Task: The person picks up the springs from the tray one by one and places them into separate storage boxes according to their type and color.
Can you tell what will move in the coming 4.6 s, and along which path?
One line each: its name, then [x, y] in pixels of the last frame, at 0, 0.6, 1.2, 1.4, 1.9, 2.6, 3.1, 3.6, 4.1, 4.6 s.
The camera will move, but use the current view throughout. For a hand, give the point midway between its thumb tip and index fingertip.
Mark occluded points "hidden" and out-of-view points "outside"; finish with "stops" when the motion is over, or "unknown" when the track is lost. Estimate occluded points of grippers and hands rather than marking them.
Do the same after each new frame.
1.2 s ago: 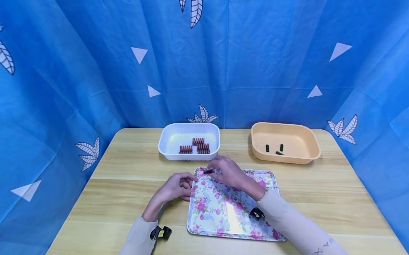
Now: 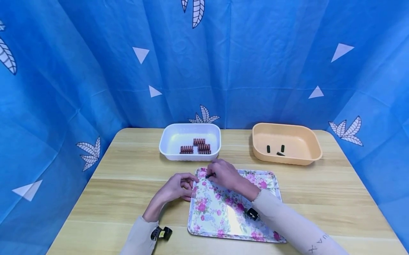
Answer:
small dark green spring: [210, 176] [212, 176] [220, 175] [221, 174] [229, 172] [242, 170] [252, 168] [260, 162] [270, 153] [275, 146]
right hand: [206, 178] [208, 178] [215, 176] [217, 176] [224, 174] [238, 172] [250, 170] [257, 164] [267, 155] [273, 148]

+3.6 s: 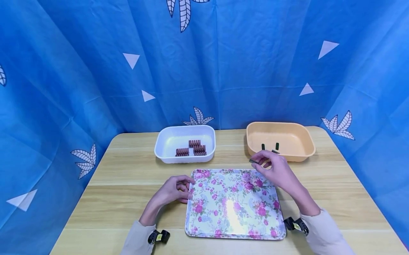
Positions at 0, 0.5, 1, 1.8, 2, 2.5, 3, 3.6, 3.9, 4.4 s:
small dark green spring: [253, 161] [263, 151] [268, 144] [273, 135] [274, 134] [273, 134] [270, 136] [269, 138] [268, 141] [265, 144]
right hand: [250, 163] [260, 154] [266, 146] [270, 137] [271, 136] [270, 136] [267, 139] [267, 141] [266, 141] [271, 138]

